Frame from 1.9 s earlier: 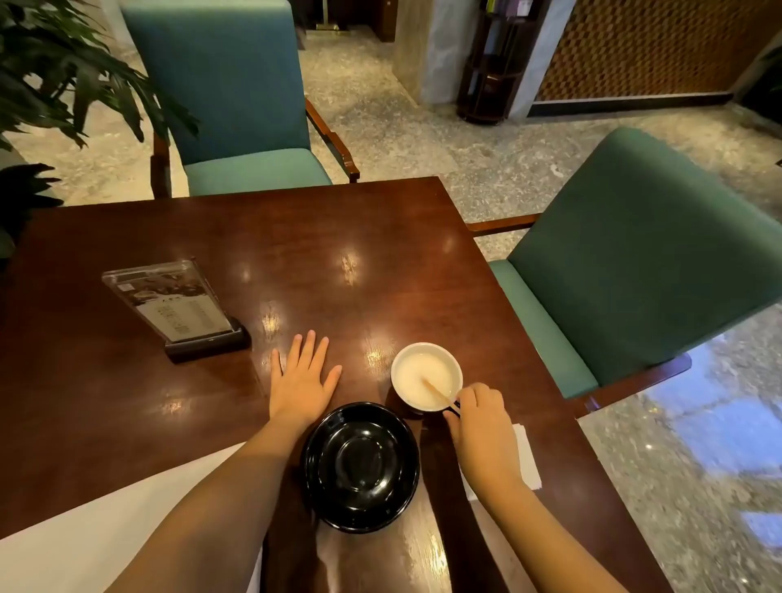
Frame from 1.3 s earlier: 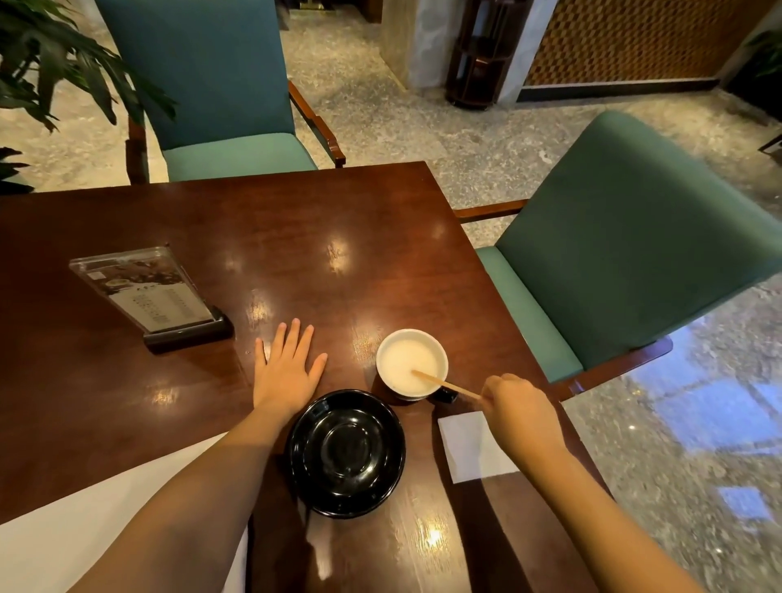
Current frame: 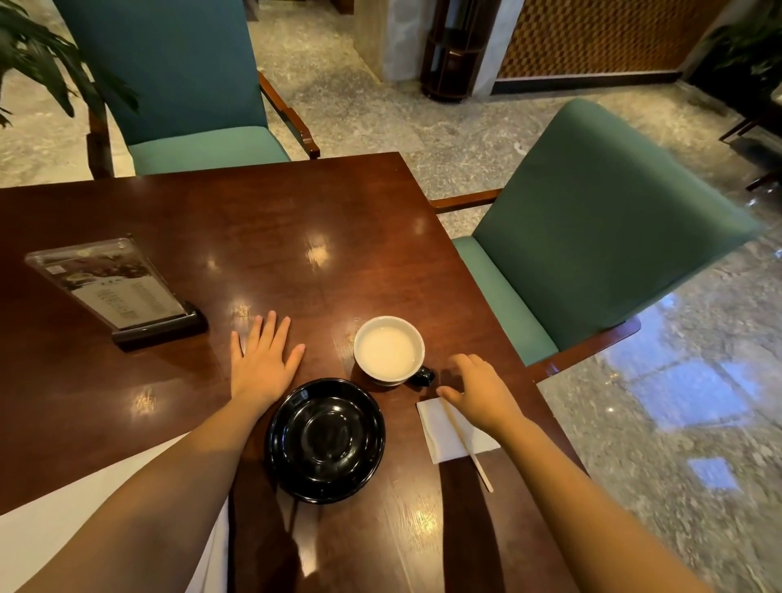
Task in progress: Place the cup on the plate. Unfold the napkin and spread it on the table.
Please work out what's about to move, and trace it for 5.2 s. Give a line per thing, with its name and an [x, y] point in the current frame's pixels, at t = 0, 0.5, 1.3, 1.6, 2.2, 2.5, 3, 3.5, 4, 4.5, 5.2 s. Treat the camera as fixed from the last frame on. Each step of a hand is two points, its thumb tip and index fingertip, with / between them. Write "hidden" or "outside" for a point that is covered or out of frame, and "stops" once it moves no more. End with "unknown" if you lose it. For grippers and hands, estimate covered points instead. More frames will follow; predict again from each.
black cup with white interior: [390, 352] [389, 353] [348, 389] [330, 416] stops
white cloth napkin: [67, 520] [67, 520] [67, 520] [67, 520] [67, 520] [67, 520] [67, 520] [67, 520] outside outside outside
left hand: [300, 344]/[284, 316] [299, 346]/[283, 317] [300, 345]/[283, 317] [300, 346]/[284, 317] [299, 346]/[283, 317] [299, 346]/[284, 318] [242, 371]/[237, 348] [72, 485]/[77, 469] outside outside outside
right hand: [437, 384]/[446, 360] [416, 374]/[417, 374] [389, 405]/[385, 408] [374, 423]/[367, 424] [369, 428]/[366, 412] [392, 408]/[389, 369] [296, 357]/[317, 329] [134, 467]/[161, 424] [153, 518]/[160, 519] outside outside

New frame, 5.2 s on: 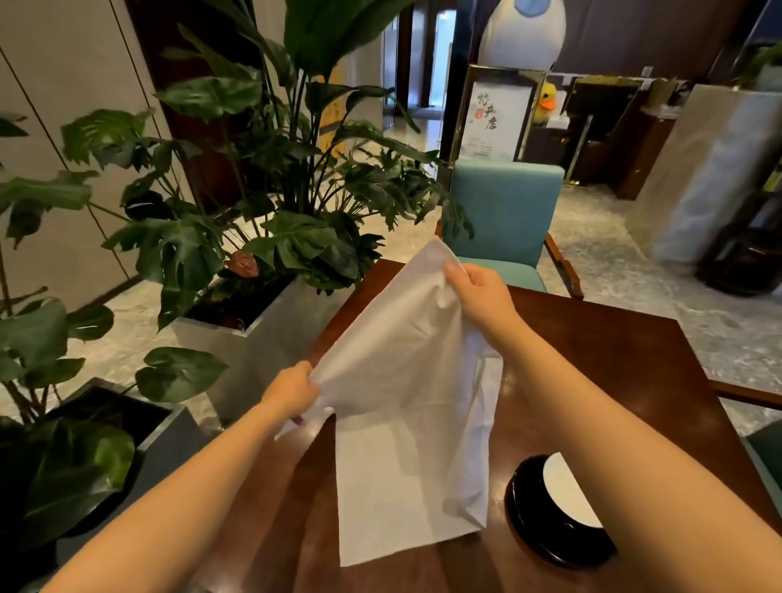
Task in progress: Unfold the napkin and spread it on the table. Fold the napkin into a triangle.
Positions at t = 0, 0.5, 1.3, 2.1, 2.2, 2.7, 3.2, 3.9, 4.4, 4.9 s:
white cloth napkin: [409, 403] [369, 346] [398, 450] [380, 446] [380, 449] [378, 440] [381, 446] [372, 450] [367, 439] [352, 437]
left hand: [309, 381]/[310, 387] [273, 244]/[277, 244] [357, 351]/[359, 336] [339, 414]/[332, 391] [326, 414]/[321, 393] [351, 468]/[351, 443] [314, 465]/[312, 435] [413, 575]/[423, 533] [411, 514]/[417, 512] [398, 500]/[396, 517]
right hand: [448, 260]/[453, 290] [513, 293]/[506, 310] [516, 401]/[513, 407] [419, 418]/[428, 396] [435, 420]/[444, 397] [343, 528]/[357, 493] [466, 557]/[486, 519] outside/[428, 570] [426, 491]/[435, 475] [410, 484]/[411, 492]

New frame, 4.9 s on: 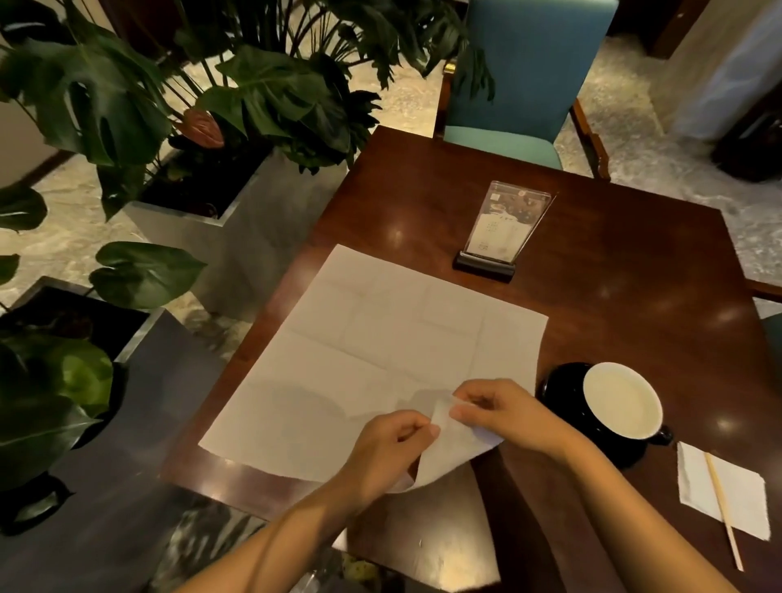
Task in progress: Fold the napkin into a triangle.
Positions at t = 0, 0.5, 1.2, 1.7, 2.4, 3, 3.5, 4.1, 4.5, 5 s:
white cloth napkin: [385, 367] [386, 347] [374, 337] [369, 336] [366, 333] [386, 336] [383, 333] [395, 335] [392, 320] [384, 323]
left hand: [436, 426]/[436, 446] [358, 295]/[358, 297] [331, 267]/[332, 266] [341, 264]/[335, 262] [335, 252]/[335, 258] [353, 273]/[349, 266] [286, 352]/[279, 332] [266, 392]/[253, 398] [253, 401]/[245, 404] [245, 407]/[239, 405]
right hand: [448, 408]/[450, 418] [380, 278]/[388, 281] [351, 253]/[349, 251] [344, 256]/[349, 253] [347, 254]/[362, 258] [398, 264]/[413, 276] [402, 255]/[405, 255] [331, 289]/[329, 266] [314, 337]/[310, 305] [391, 335]/[389, 308]

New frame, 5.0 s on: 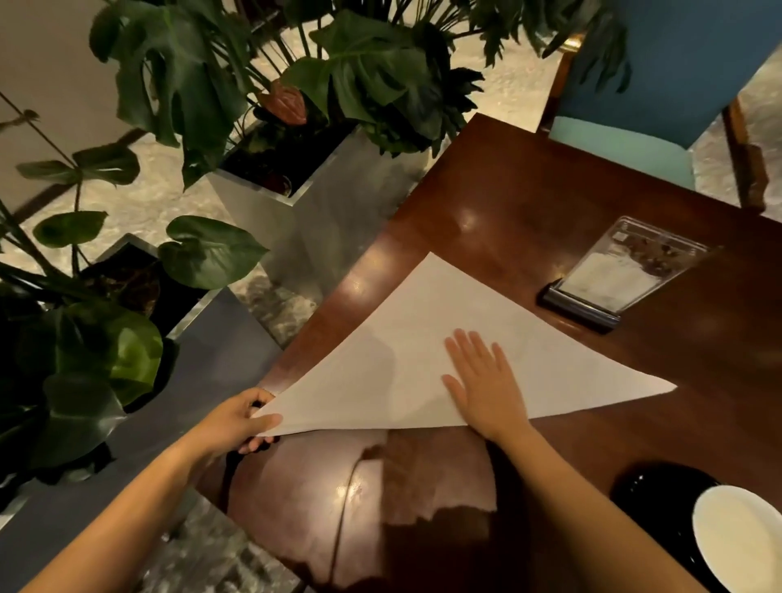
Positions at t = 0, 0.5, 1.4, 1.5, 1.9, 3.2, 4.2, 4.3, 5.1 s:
white cloth napkin: [442, 357] [465, 355] [476, 351] [474, 350] [478, 349] [468, 366] [473, 366] [476, 369] [451, 396]
left hand: [278, 420]/[273, 414] [333, 381]/[342, 366] [427, 275]/[422, 276] [427, 273]/[421, 265] [435, 264]/[433, 267] [424, 360]/[423, 320] [444, 345]/[452, 309] [445, 346]/[454, 309] [392, 418]/[393, 387]
right hand: [448, 374]/[451, 339] [439, 408]/[444, 399] [461, 419]/[464, 432] [460, 416]/[464, 432] [463, 417]/[463, 432] [421, 442]/[439, 410] [436, 461]/[450, 421] [427, 463]/[444, 421] [460, 471]/[471, 425]

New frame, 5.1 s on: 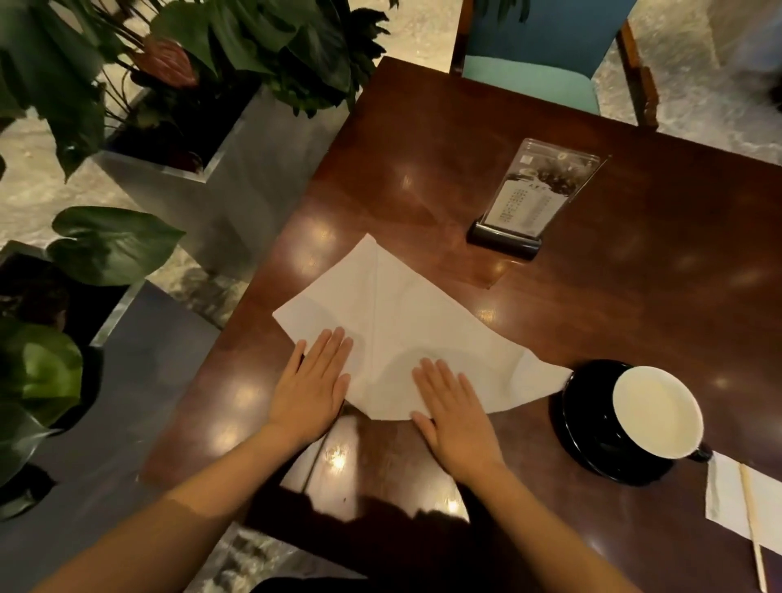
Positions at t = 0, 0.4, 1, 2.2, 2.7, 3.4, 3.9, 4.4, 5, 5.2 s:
white cloth napkin: [397, 342] [394, 338] [385, 338] [336, 304] [333, 304] [333, 302] [331, 297] [327, 298] stops
left hand: [344, 374]/[341, 347] [366, 397]/[357, 366] [326, 400]/[332, 392] [292, 392]/[294, 393] [303, 384]/[294, 391] [291, 383]/[289, 390] [282, 372]/[278, 369] [279, 367]/[281, 377] [305, 347]/[304, 322] [326, 349]/[308, 325]
right hand: [415, 408]/[420, 365] [405, 409]/[417, 365] [420, 425]/[409, 408] [371, 230]/[371, 222] [368, 229]/[367, 226] [370, 217]/[364, 223] [381, 217]/[371, 216] [393, 198]/[387, 204] [377, 231]/[369, 233] [327, 265]/[316, 248]

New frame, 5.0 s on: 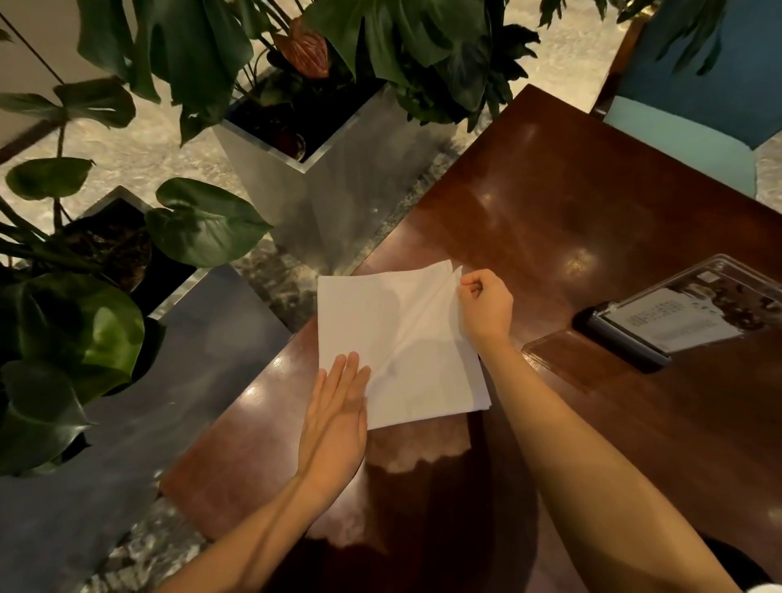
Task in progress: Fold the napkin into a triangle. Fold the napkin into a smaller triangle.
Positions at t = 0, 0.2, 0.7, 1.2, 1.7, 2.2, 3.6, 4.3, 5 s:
white cloth napkin: [401, 345] [397, 348] [403, 354] [415, 383] [413, 386] [446, 379] [437, 398] [439, 402] [441, 407]
left hand: [360, 395]/[366, 365] [383, 410]/[370, 371] [388, 425]/[368, 384] [428, 460]/[390, 405] [332, 355]/[327, 366] [330, 341]/[327, 357] [351, 346]/[337, 322] [411, 457]/[414, 463] [423, 451]/[422, 467]
right hand: [473, 286]/[463, 284] [411, 314]/[403, 290] [403, 299]/[404, 263] [508, 328]/[507, 327] [500, 401]/[505, 397] [567, 379]/[560, 377] [537, 381]/[552, 370] [451, 467]/[442, 473] [444, 466]/[430, 472]

